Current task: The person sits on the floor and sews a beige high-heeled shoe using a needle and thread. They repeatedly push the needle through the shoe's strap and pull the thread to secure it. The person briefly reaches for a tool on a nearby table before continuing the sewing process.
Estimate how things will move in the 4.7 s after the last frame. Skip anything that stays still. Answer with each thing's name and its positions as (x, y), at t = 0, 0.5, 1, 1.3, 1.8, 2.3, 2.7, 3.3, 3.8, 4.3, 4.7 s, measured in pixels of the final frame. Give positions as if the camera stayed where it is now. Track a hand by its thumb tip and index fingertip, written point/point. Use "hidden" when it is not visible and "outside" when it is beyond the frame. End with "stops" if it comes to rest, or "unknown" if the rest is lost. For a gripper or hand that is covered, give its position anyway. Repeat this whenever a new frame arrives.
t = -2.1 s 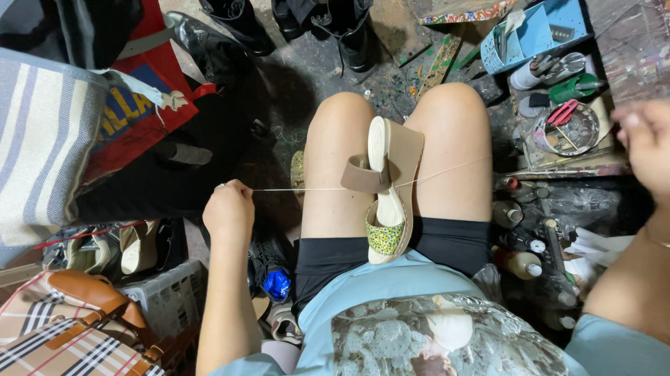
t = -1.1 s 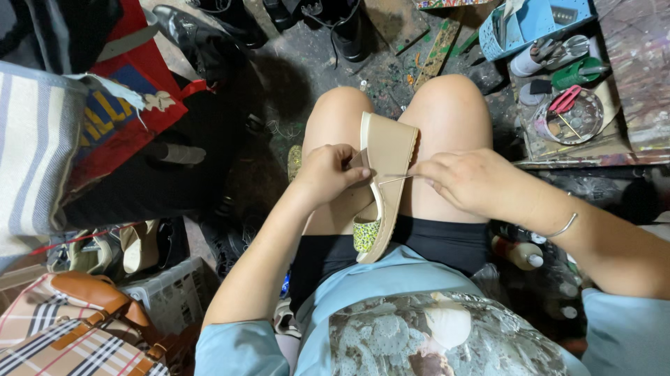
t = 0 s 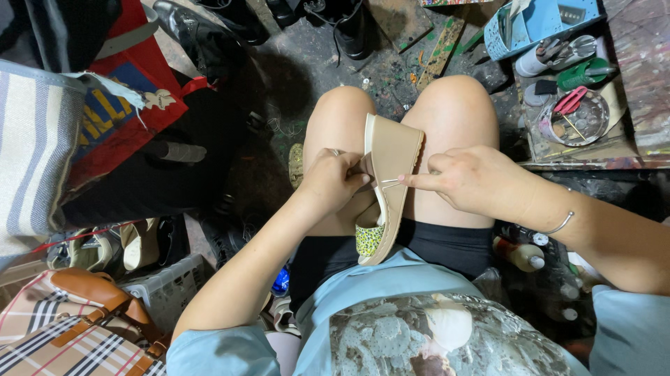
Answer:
wooden-handled sewing awl: (398, 181) (397, 181) (397, 181) (395, 182) (390, 181) (394, 180) (396, 180) (400, 180) (473, 164) (476, 174) (478, 182)
beige sewing thread: (388, 186) (389, 186) (391, 187) (390, 188) hidden hidden hidden hidden (327, 197) (323, 188) (316, 191)
left hand: (366, 177)/(363, 169) (365, 182)/(354, 183) (368, 182)/(354, 185) (372, 181)/(360, 183) (371, 177)/(364, 178) (370, 175)/(366, 176) (369, 173)/(366, 175) (370, 174)/(366, 176) (360, 219)/(356, 214) (360, 206)/(365, 194) (356, 216)/(361, 206)
right hand: (441, 184)/(400, 182) (444, 182)/(394, 180) (443, 183)/(397, 182) (437, 185)/(397, 181) (431, 179)/(391, 183) (428, 178)/(388, 182) (417, 184)/(386, 183) (410, 185)/(384, 180) (410, 187)/(400, 182) (395, 186)/(404, 179) (397, 188)/(406, 182)

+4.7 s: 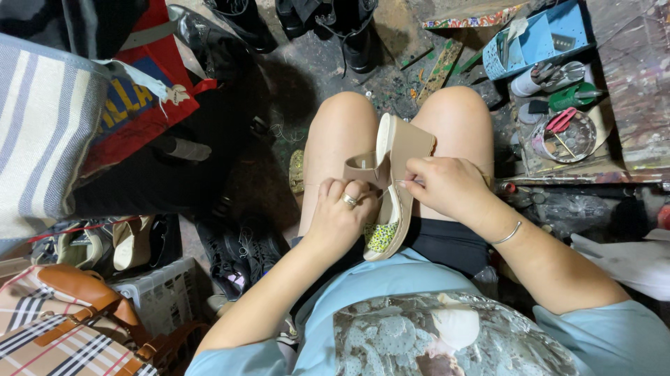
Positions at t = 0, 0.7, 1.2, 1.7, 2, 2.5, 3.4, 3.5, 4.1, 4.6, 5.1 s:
beige wedge sandal: (394, 181) (393, 184) (397, 187) (406, 189) (398, 193) (401, 186) (404, 184) (402, 183) (402, 180) stops
wooden-handled sewing awl: (486, 180) (485, 178) (489, 169) (481, 179) (476, 185) (484, 178) (491, 173) (491, 171) (486, 159) (498, 159) (519, 162)
beige sewing thread: (330, 183) (329, 201) (330, 201) (333, 203) (334, 204) (337, 201) (336, 197) (335, 196) (336, 193) (339, 197) (339, 198)
left hand: (367, 209)/(373, 199) (379, 193)/(380, 200) (380, 193)/(385, 192) (387, 197)/(393, 198) (387, 199)/(386, 187) (389, 194)/(389, 190) (387, 193)/(390, 193) (389, 193)/(391, 195) (390, 190)/(392, 194) (391, 193)/(394, 198) (389, 194)/(392, 192)
right hand: (408, 184)/(416, 179) (406, 187)/(412, 182) (415, 191)/(417, 186) (412, 185)/(412, 192) (413, 191)/(408, 189) (412, 189)/(411, 180) (417, 187)/(414, 182) (424, 185)/(416, 182) (420, 182)/(416, 178) (427, 183)/(424, 180) (443, 180)/(434, 177)

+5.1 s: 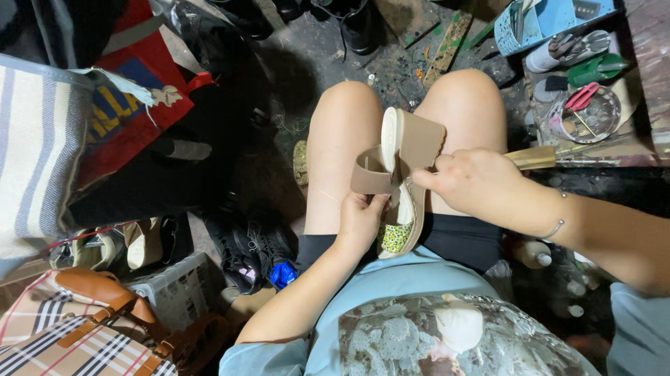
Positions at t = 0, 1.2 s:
beige sewing thread: (333, 197) (408, 182)
right hand: (441, 179)/(432, 177) (428, 209)/(437, 198)

